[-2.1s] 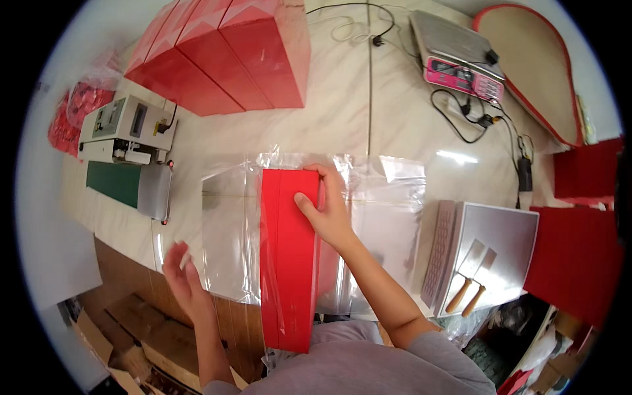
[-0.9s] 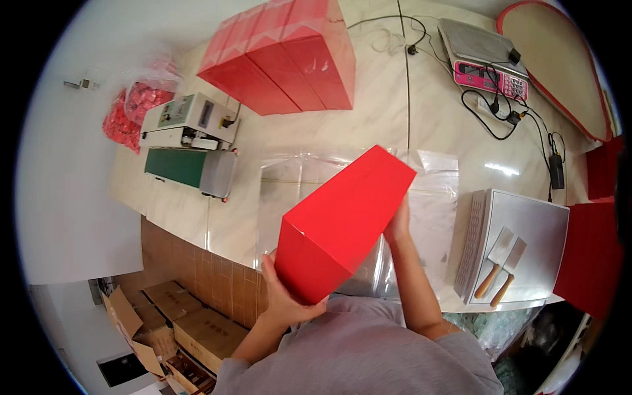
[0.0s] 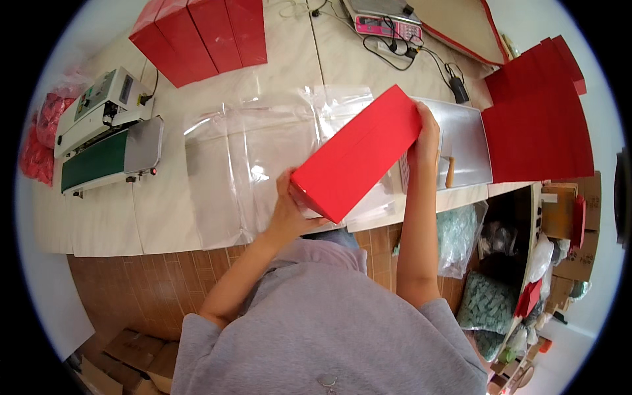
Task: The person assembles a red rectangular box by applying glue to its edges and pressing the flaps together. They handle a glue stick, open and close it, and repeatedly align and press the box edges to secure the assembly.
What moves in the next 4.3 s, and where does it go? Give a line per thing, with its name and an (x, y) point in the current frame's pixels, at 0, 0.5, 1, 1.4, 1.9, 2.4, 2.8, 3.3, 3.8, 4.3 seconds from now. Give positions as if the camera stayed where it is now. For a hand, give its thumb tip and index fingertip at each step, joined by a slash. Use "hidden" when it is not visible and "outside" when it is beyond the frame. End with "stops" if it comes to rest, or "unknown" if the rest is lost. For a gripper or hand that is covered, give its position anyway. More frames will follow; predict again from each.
red rectangular box: (357, 154) (355, 157) (356, 158) (357, 159) (359, 157) (341, 156) stops
left hand: (329, 214)/(295, 169) (302, 195)/(303, 165) (312, 189)/(306, 155) (339, 228)/(280, 164) (311, 220)/(301, 196) (286, 256)/(273, 238) (436, 307)/(448, 302) (475, 333)/(482, 332) (503, 322)/(507, 322) (519, 299)/(522, 294)
right hand: (424, 105)/(405, 101) (417, 104)/(405, 100) (418, 104)/(407, 103) (418, 105)/(407, 104) (418, 106)/(409, 105) (402, 150)/(419, 140) (383, 306)/(386, 304) (439, 316)/(438, 314) (390, 347)/(387, 349) (498, 309)/(496, 309)

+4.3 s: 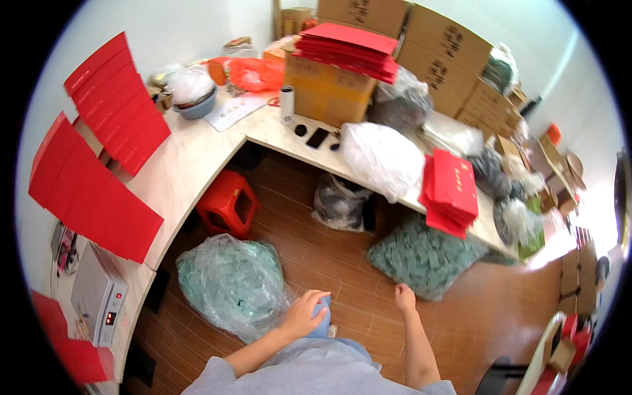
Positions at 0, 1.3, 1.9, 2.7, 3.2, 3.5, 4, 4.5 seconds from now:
clear glue bottle with blue label: hidden hidden hidden (187, 48) (199, 180) (301, 280) (368, 367) outside
blue glue bottle cap: hidden (142, 77) (158, 63) (182, 46) (189, 173) (282, 279) (355, 378) outside
left hand: (327, 310)/(328, 294) (176, 167)/(166, 164) (183, 171)/(174, 170) (182, 147)/(175, 153) (203, 173)/(200, 185) (293, 262)/(287, 274) (353, 361)/(348, 364) outside
right hand: (396, 288)/(396, 288) (166, 70)/(166, 69) (143, 107)/(144, 108) (182, 52)/(183, 52) (184, 179)/(186, 175) (289, 279)/(285, 290) (365, 375)/(365, 379) outside

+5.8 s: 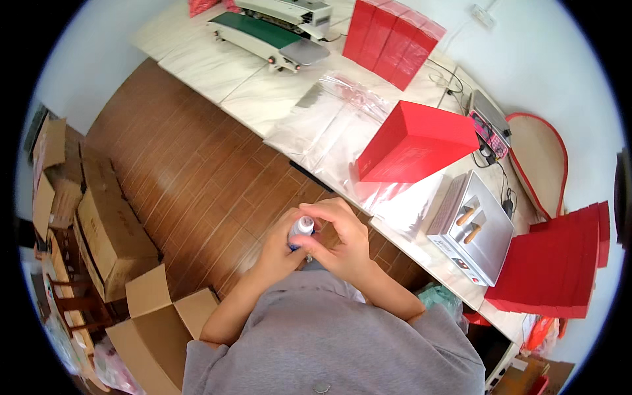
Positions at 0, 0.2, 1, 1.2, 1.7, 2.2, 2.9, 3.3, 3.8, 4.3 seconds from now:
clear glue bottle with blue label: (300, 232) (334, 191) (343, 98) (351, 95) (358, 87) (356, 81) (353, 69) stops
blue glue bottle cap: (310, 238) hidden hidden hidden hidden hidden hidden (348, 69) stops
left hand: (314, 241)/(313, 216) (345, 210)/(343, 183) (348, 96)/(354, 99) (353, 93)/(358, 98) (370, 99)/(371, 89) (370, 95)/(369, 85) (366, 77)/(361, 76) (368, 76)/(361, 74) (366, 71)/(360, 73) (362, 73)/(358, 75)
right hand: (297, 240)/(304, 209) (342, 177)/(358, 155) (368, 102)/(381, 107) (370, 102)/(385, 106) (383, 106)/(390, 108) (378, 108)/(374, 105) (380, 102)/(381, 95) stops

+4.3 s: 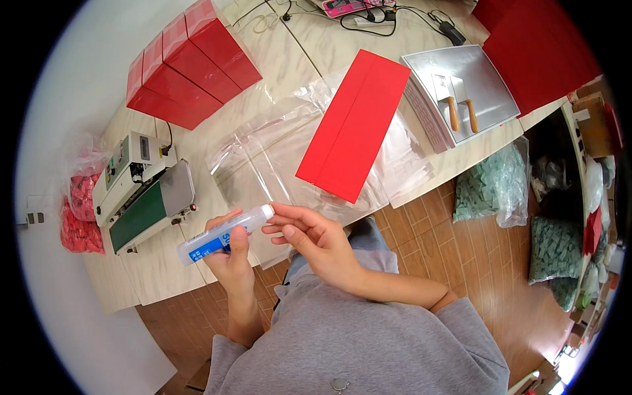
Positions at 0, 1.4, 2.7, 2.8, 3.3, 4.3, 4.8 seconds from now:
clear glue bottle with blue label: (226, 234) (221, 231) (218, 237) (218, 236) (217, 234) (216, 240) (216, 250)
blue glue bottle cap: (227, 248) hidden hidden hidden (231, 245) (217, 255) (219, 262)
left hand: (238, 227)/(234, 214) (216, 227)/(230, 214) (214, 236)/(223, 219) (213, 235)/(223, 219) (210, 234)/(224, 217) (219, 237)/(225, 221) (234, 237)/(222, 227)
right hand: (286, 228)/(272, 206) (285, 235)/(269, 208) (281, 243)/(265, 213) (281, 243)/(264, 211) (281, 244)/(264, 215) (277, 239)/(261, 209) (280, 232)/(260, 212)

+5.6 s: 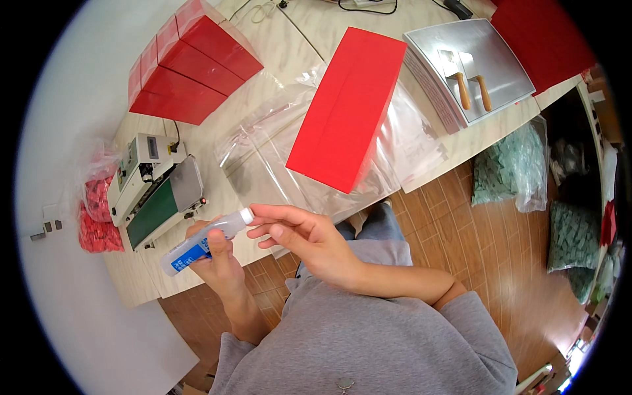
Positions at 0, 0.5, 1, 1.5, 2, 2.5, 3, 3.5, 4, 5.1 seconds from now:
clear glue bottle with blue label: (207, 241) (206, 237) (226, 226) (221, 233) (226, 229) (233, 225) (221, 233) (216, 237) (213, 240) (219, 228)
blue glue bottle cap: (207, 256) (222, 249) (236, 244) (235, 245) (240, 242) (228, 244) hidden hidden hidden (228, 246)
left hand: (212, 234)/(215, 224) (203, 238)/(212, 221) (202, 227)/(237, 218) (206, 238)/(231, 218) (219, 233)/(241, 216) (227, 234)/(238, 202) (212, 240)/(223, 218) (208, 244)/(219, 225) (206, 244)/(214, 225) (208, 227)/(225, 220)
right hand: (274, 228)/(253, 208) (271, 232)/(251, 210) (256, 242)/(248, 218) (266, 230)/(262, 216) (267, 232)/(263, 209) (277, 221)/(272, 190) (262, 238)/(246, 201) (262, 242)/(243, 207) (260, 242)/(242, 207) (250, 252)/(230, 226)

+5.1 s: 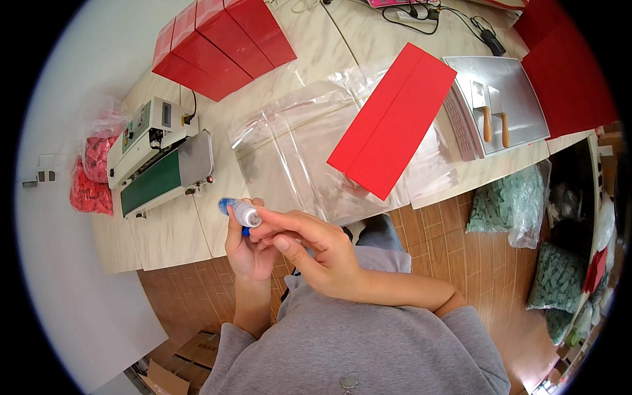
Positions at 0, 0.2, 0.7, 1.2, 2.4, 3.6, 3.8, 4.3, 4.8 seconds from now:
clear glue bottle with blue label: (240, 211) (234, 213) (223, 233) (255, 217) (248, 228) (244, 218) (231, 215) (224, 236) (223, 243)
blue glue bottle cap: (246, 232) (242, 231) (250, 233) (257, 236) (257, 244) (248, 237) (240, 232) (222, 249) (220, 256)
left hand: (227, 209)/(248, 205) (216, 215)/(241, 204) (239, 243)/(226, 212) (231, 220)/(262, 200) (231, 236)/(257, 212) (223, 221)/(256, 207) (215, 219)/(238, 199) (244, 223)/(234, 213) (239, 229)/(231, 220)
right hand: (279, 243)/(261, 212) (282, 238)/(266, 207) (277, 233)/(270, 208) (277, 234)/(273, 208) (286, 234)/(285, 219) (277, 225)/(268, 220) (281, 217)/(266, 205) (283, 214)/(269, 206) (294, 226)/(273, 213)

